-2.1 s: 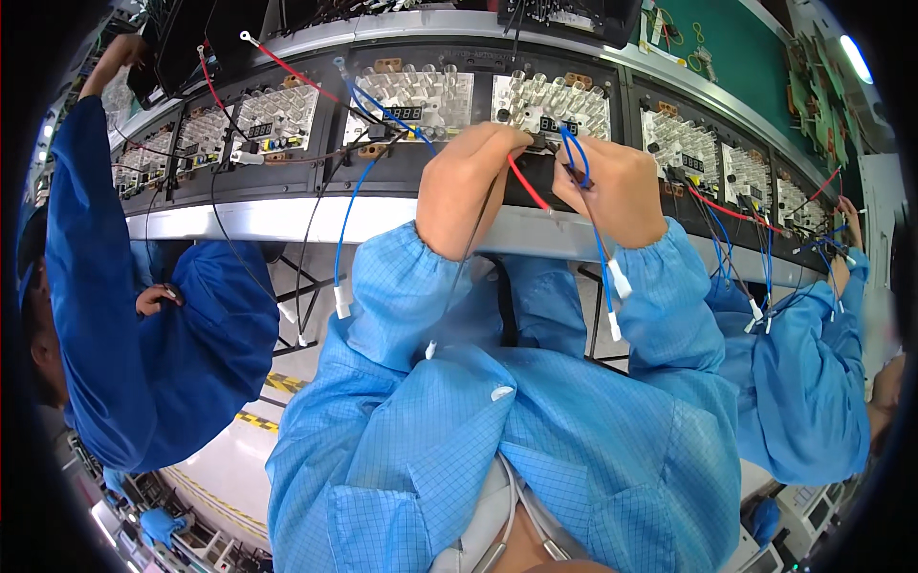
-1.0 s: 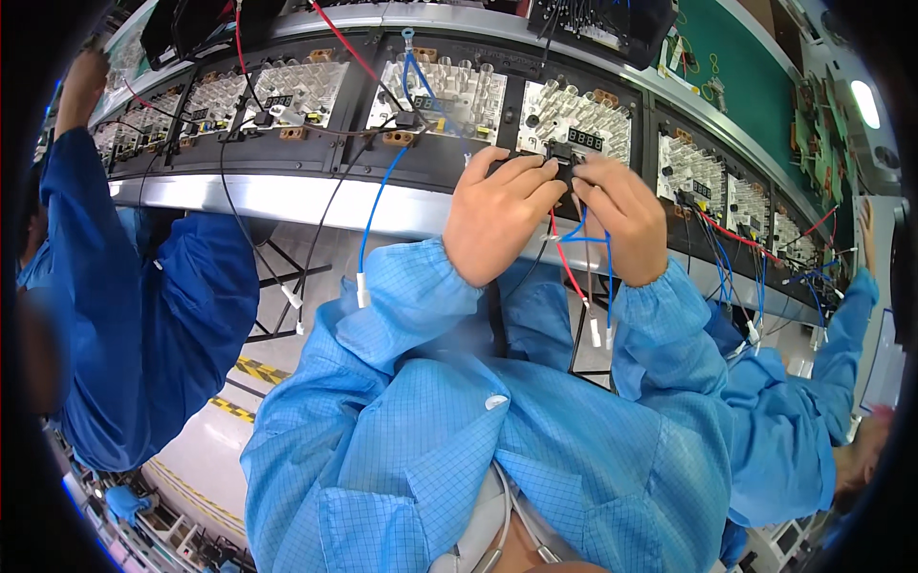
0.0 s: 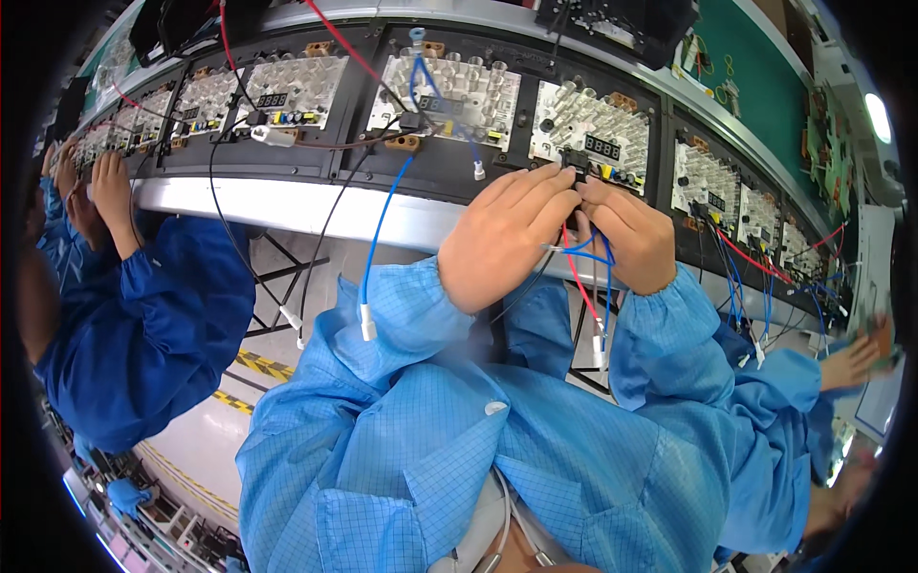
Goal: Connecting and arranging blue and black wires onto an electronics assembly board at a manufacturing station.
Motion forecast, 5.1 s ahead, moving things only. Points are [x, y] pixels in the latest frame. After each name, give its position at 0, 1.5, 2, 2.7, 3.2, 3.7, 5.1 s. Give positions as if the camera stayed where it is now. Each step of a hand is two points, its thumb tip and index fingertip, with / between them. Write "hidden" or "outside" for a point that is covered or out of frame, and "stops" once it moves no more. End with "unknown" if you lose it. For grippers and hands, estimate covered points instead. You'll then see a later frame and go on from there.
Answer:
red wire: [577, 275] [587, 244] stops
bunch of blue and brown wires: [595, 258] [622, 275] stops
red wire with ring terminal: [341, 40] [341, 40] [341, 40] [355, 78] [327, 186] hidden [308, 161]
forked blue wire: [419, 122] [419, 122] [419, 122] [484, 113] [498, 182] [514, 178] [455, 190]
brown wire with white connector: [330, 143] [330, 143] [330, 143] [431, 181] [479, 237] [505, 223] [419, 225]
left hand: [559, 229]/[571, 191] [362, 236]/[360, 199] [392, 172]/[381, 87] [429, 152]/[431, 86] [401, 159]/[410, 139] [426, 182]/[428, 165] [359, 161]/[375, 127]
right hand: [585, 216]/[591, 209] [695, 205]/[660, 139] [468, 179]/[431, 107] [460, 133]/[475, 116] [455, 170]/[465, 150] [466, 190]/[472, 168] [505, 122]/[430, 115]

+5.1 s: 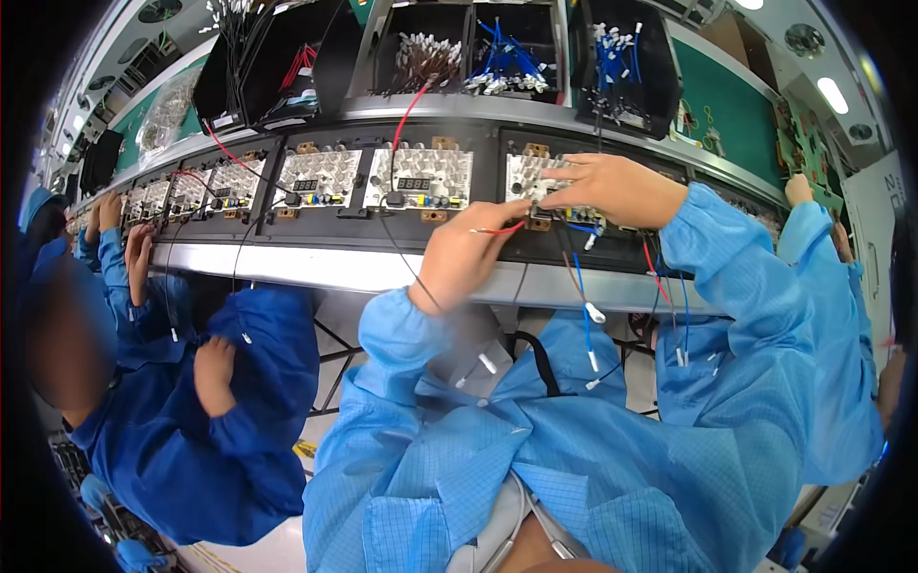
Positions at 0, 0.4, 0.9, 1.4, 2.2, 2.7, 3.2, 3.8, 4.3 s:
red wire with ring terminal: [503, 229] [500, 208] stops
brown wire with white connector: hidden hidden hidden hidden hidden hidden hidden [411, 37] [278, 25]
forked blue wire: hidden hidden hidden [452, 32] [476, 0] outside [407, 52] stops
left hand: [509, 234]/[525, 208] [507, 235]/[522, 197] [434, 306]/[460, 284] [341, 282]/[349, 278] [338, 263]/[359, 256] [342, 257]/[354, 253] [334, 263]/[348, 252] [334, 261]/[347, 251] [306, 188]/[289, 138]
right hand: [597, 201]/[549, 199] [590, 204]/[548, 200] [608, 37]/[571, 35] [493, 47]/[507, 42] [506, 19]/[519, 19] [506, 4]/[521, 3] [402, 71]/[423, 63] [397, 21]/[409, 27] outside

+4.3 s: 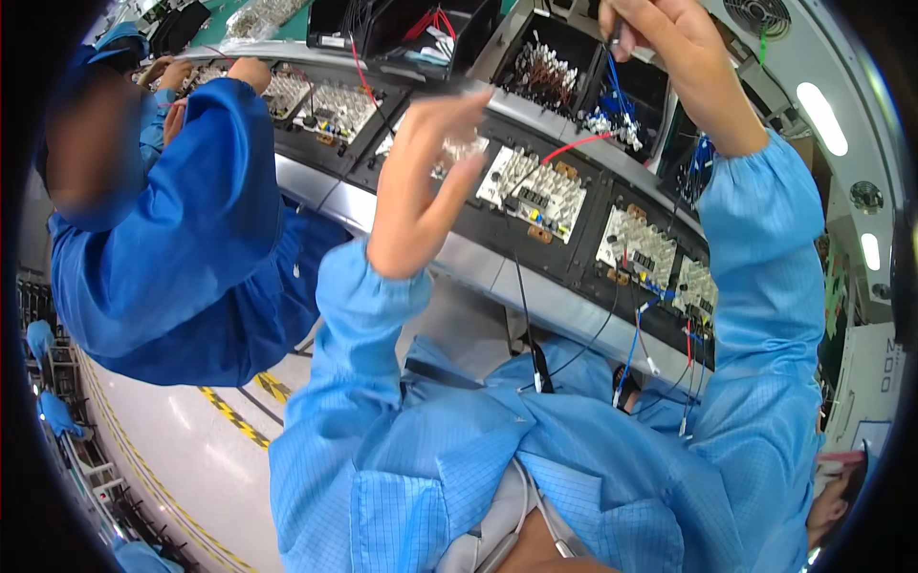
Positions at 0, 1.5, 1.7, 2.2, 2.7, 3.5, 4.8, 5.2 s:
brown wire with white connector: [620, 29] [752, 167] [746, 173] [628, 180] [597, 183] [542, 215] [583, 163] [583, 163]
forked blue wire: [614, 74] [614, 74] [614, 74] [614, 74] [614, 74] [614, 74] [628, 18] [595, 61]
left hand: [490, 161]/[504, 107] [412, 139]/[408, 135] [415, 139]/[413, 136] [410, 142]/[411, 137] [415, 141]/[412, 136] [425, 208]/[427, 199] [444, 205]/[449, 196] [446, 208]/[452, 198]
right hand: [701, 23]/[668, 18] [707, 169]/[696, 161] [677, 173]/[671, 170] [568, 199]/[561, 191] [551, 204]/[542, 197] [534, 216]/[517, 201] [634, 47]/[632, 51] [588, 93]/[597, 99]

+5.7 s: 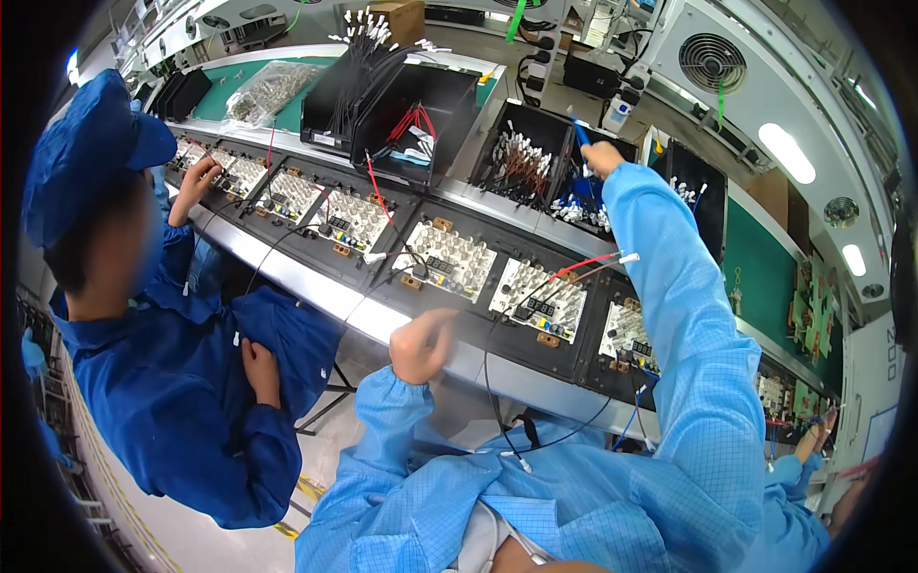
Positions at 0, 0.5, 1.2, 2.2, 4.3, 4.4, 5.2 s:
forked blue wire: [581, 136] [660, 73] [383, 333] [415, 279] [455, 281] [454, 280] [466, 292]
forked blue wire: hidden [727, 131] [652, 257] [776, 450] hidden hidden [770, 433]
left hand: [444, 319]/[449, 312] [441, 338]/[448, 319] [427, 329]/[435, 322] [419, 281]/[425, 267] [427, 266]/[432, 260] [427, 265]/[430, 260] [437, 265]/[446, 258]
right hand: [578, 148]/[586, 163] [684, 178]/[668, 177] [663, 302]/[644, 309] [803, 440]/[798, 426] unknown

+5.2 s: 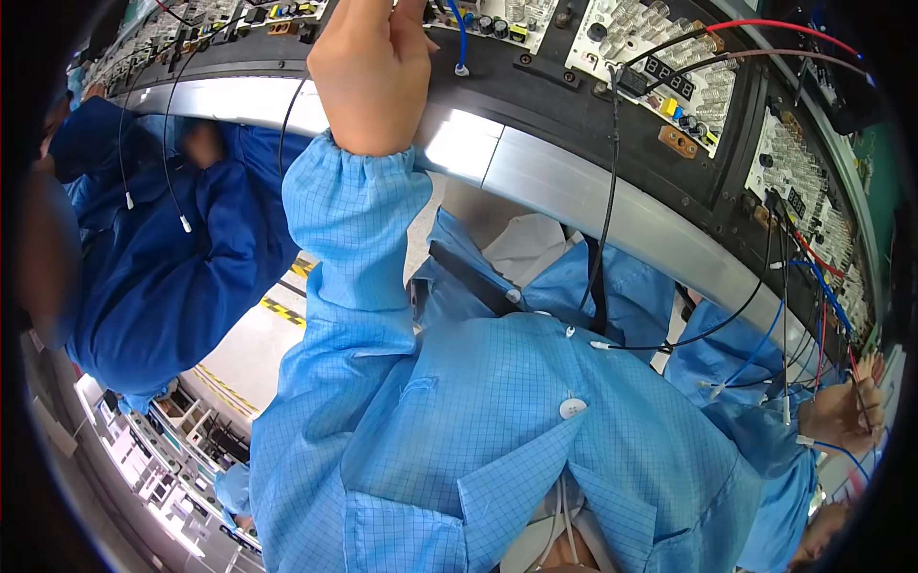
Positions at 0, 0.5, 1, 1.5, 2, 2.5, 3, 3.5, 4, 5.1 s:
forked blue wire: [456, 17] [463, 18] [456, 5] outside outside outside stops
forked blue wire: [846, 454] [854, 433] [848, 434] [752, 535] [703, 540] [648, 483] [661, 459] [664, 508] [625, 531] [658, 67]
left hand: outside outside outside [424, 5]/outside [344, 13]/outside [340, 36]/[349, 17] [384, 40]/[397, 25] [389, 42]/[406, 32] [387, 50]/[402, 35] [373, 44]/[402, 31]

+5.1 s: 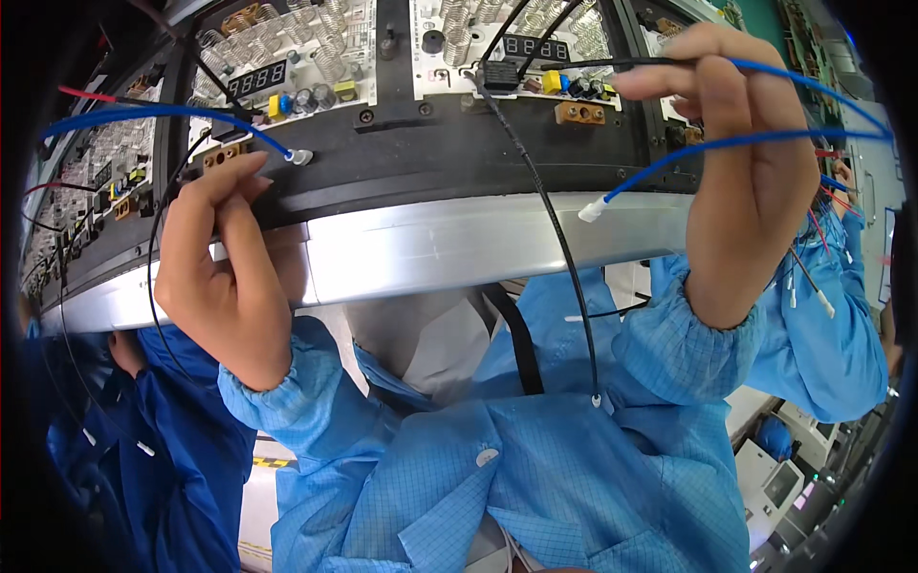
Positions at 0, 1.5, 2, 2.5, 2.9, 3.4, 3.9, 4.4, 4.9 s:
forked blue wire: [803, 100] [609, 43] [652, 151] stops
left hand: [224, 196]/[248, 161] [265, 216]/[287, 181] [273, 224]/[296, 194] [288, 229]/[308, 179] [258, 287]/[274, 253] [303, 331]/[331, 310] [338, 339]/[356, 301] [376, 323]/[420, 312] [385, 313]/[429, 303]
right hand: [733, 84]/[689, 37] [659, 72]/[627, 46] [610, 183]/[627, 173] [716, 319]/[762, 257] unknown

